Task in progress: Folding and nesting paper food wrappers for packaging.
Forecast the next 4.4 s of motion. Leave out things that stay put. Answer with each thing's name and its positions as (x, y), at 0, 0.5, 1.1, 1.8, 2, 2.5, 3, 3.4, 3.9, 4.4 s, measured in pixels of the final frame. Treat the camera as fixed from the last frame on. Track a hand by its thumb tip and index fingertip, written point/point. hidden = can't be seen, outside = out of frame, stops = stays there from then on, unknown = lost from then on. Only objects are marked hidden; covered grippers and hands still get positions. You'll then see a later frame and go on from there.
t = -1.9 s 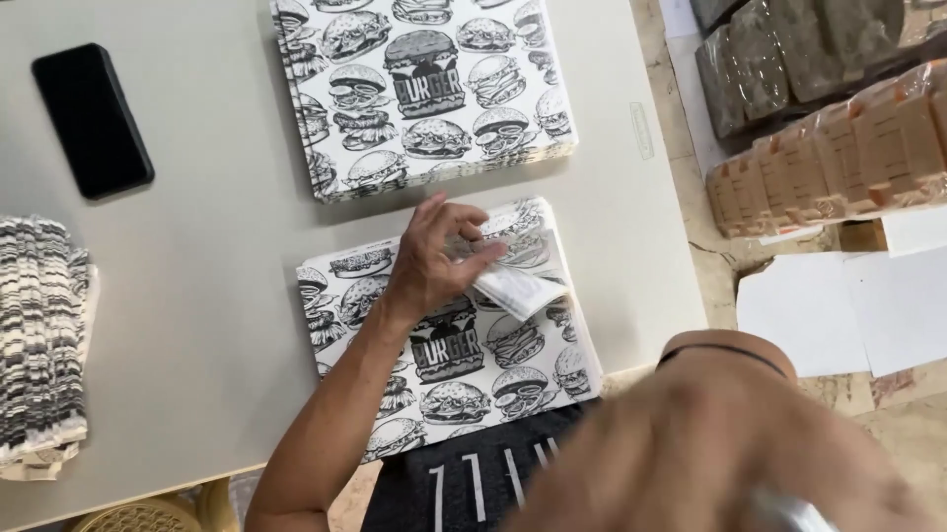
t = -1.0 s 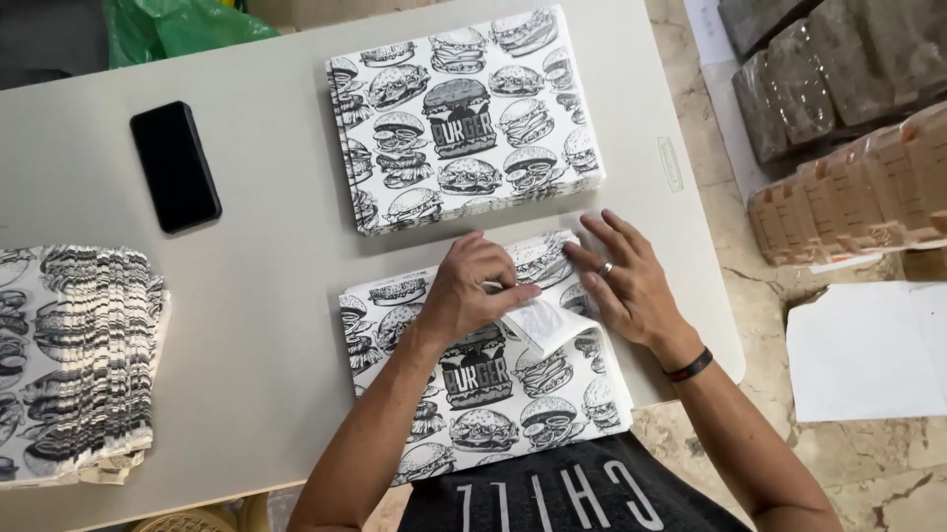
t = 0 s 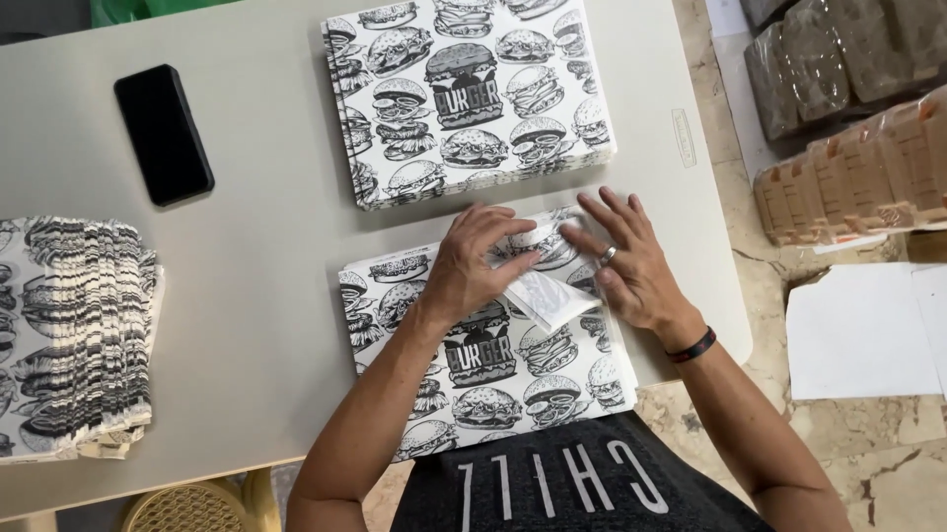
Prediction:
left hand: (534, 257)/(533, 229) (534, 259)/(531, 234) (535, 260)/(540, 247) (521, 256)/(535, 239) (512, 248)/(533, 232) (519, 257)/(518, 262) (537, 251)/(522, 231) (518, 246)/(512, 267) (526, 256)/(499, 275) (539, 268)/(515, 248)
right hand: (596, 271)/(561, 226) (573, 255)/(574, 254) (563, 256)/(572, 265) (569, 261)/(570, 263) (565, 275)/(561, 279) (606, 247)/(588, 216) (586, 274)/(579, 219) (591, 283)/(582, 218) (586, 258)/(572, 225) (609, 258)/(579, 216)

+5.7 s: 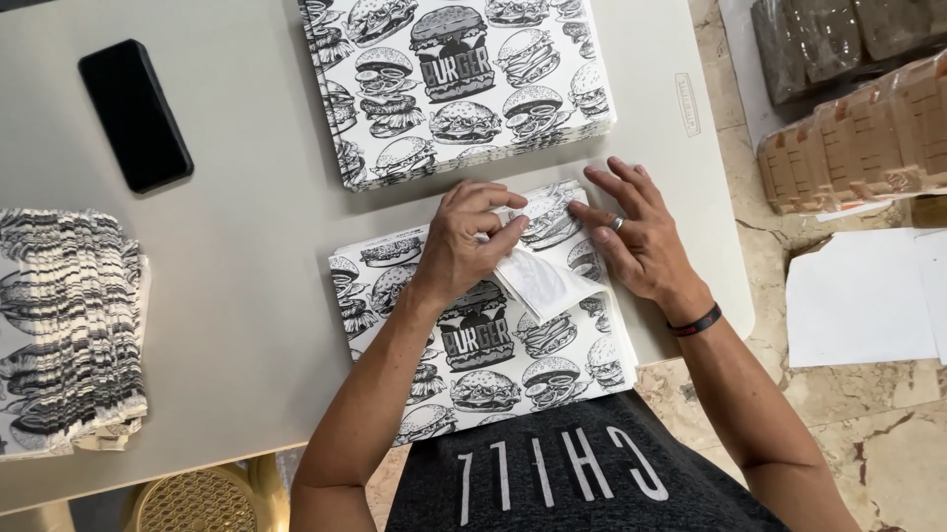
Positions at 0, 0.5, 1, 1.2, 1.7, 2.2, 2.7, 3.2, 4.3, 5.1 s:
right hand: (598, 233)/(569, 206) (597, 241)/(565, 204) (600, 233)/(571, 206) (592, 239)/(564, 210) (616, 231)/(578, 201) (590, 239)/(562, 208) (618, 232)/(580, 195) (595, 236)/(565, 210) (593, 239)/(563, 213) (610, 229)/(575, 205)

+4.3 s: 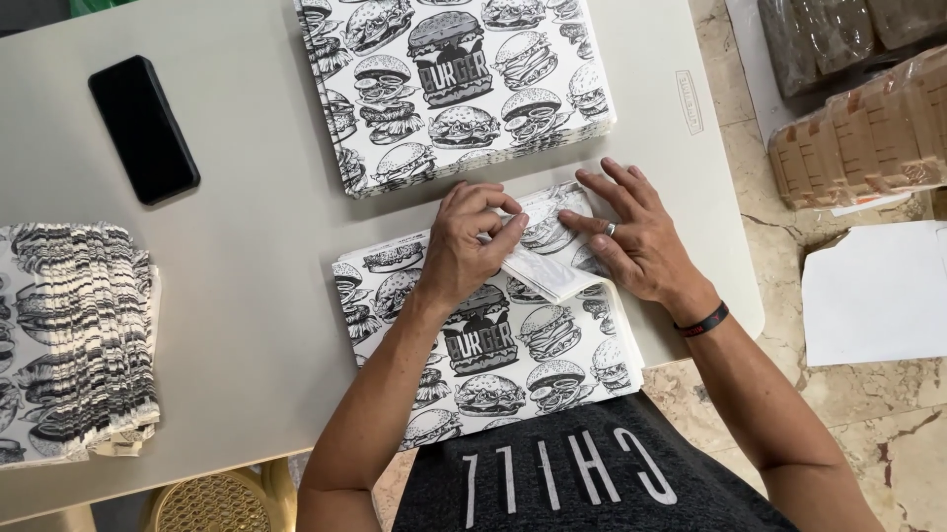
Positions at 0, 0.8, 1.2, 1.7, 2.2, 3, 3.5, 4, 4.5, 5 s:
right hand: (592, 240)/(562, 215) (609, 230)/(573, 206) (592, 243)/(563, 214) (620, 233)/(576, 202) (594, 240)/(563, 210) (617, 236)/(576, 194) (617, 234)/(577, 197) (599, 231)/(569, 203) (615, 232)/(577, 195) (603, 228)/(571, 206)

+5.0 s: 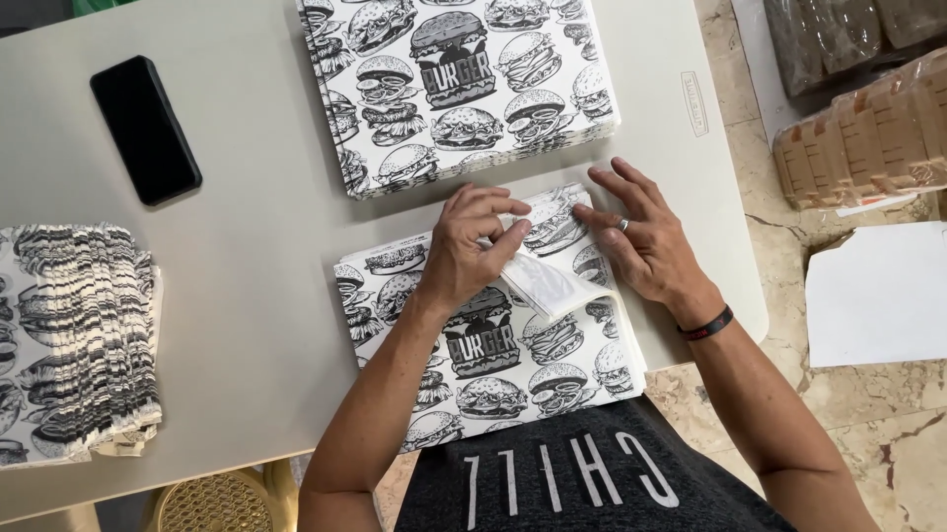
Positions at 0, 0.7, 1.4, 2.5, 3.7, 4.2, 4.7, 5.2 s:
left hand: (529, 226)/(507, 257) (527, 222)/(512, 241) (531, 225)/(503, 255) (544, 246)/(545, 233) (553, 271)/(535, 264) (562, 277)/(554, 245) (562, 275)/(553, 247) (542, 253)/(539, 195)
right hand: (606, 231)/(575, 208) (621, 231)/(581, 204) (596, 242)/(568, 212) (569, 243)/(586, 255) (569, 242)/(580, 247) (566, 247)/(588, 254) (585, 236)/(581, 237) (593, 270)/(565, 245)

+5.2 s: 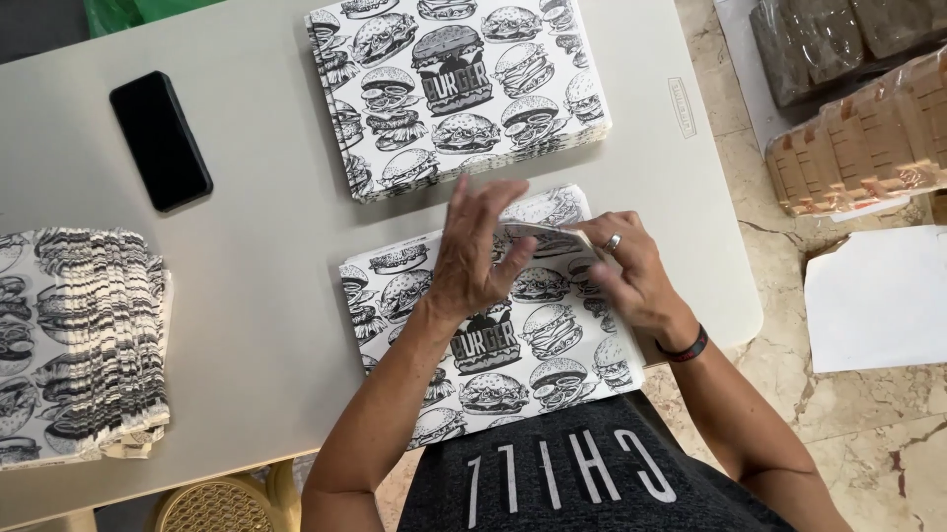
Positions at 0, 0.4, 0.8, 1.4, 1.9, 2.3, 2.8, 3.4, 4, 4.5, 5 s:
left hand: (541, 245)/(537, 191) (527, 238)/(535, 216) (518, 225)/(508, 260) (527, 229)/(504, 250) (532, 225)/(510, 256) (531, 224)/(503, 251) (540, 233)/(515, 238) (545, 250)/(538, 228) (529, 228)/(522, 244) (534, 230)/(506, 252) (530, 236)/(509, 255)
right hand: (590, 261)/(563, 239) (575, 274)/(584, 217) (596, 229)/(571, 199) (603, 240)/(563, 209) (602, 223)/(571, 199) (591, 240)/(559, 205) (593, 241)/(583, 229) (562, 241)/(578, 254) (607, 253)/(573, 239) (585, 238)/(557, 208) (587, 286)/(587, 195)

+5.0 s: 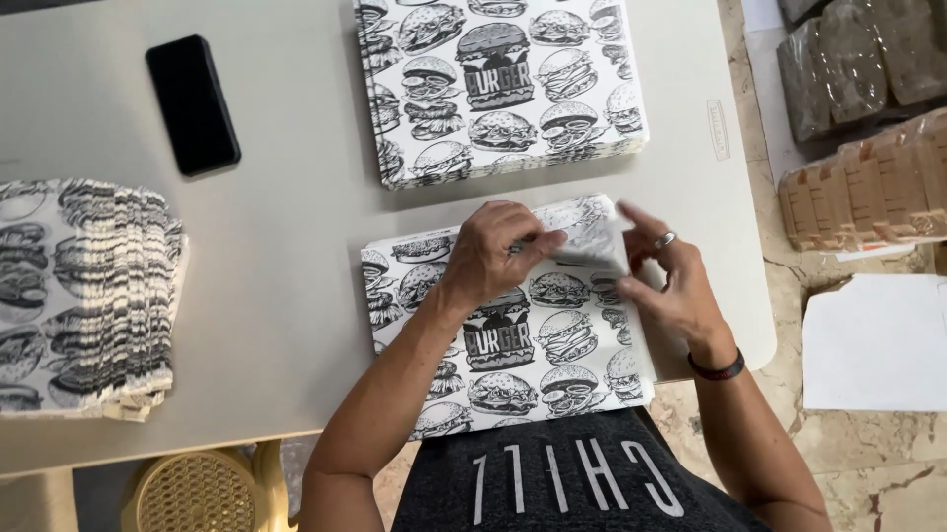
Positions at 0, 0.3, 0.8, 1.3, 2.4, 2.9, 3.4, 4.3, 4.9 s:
bunch of burger-print paper wrappers: (502, 322) (502, 327) (486, 334) (463, 348) (507, 116) (496, 50) (496, 64) stops
left hand: (560, 240)/(535, 256) (534, 262)/(545, 201) (361, 330)/(310, 294) (349, 363)/(338, 339) (345, 165)/(340, 151) (376, 67)/(382, 41) (379, 85)/(388, 70) (428, 180)/(375, 87) (429, 176)/(379, 89)
right hand: (614, 295)/(620, 205) (608, 288)/(606, 290) (593, 271)/(582, 271) (556, 290)/(554, 297) (692, 64)/(684, 50) outside (609, 26)/(614, 31) (633, 29)/(636, 25) (635, 31)/(636, 24)

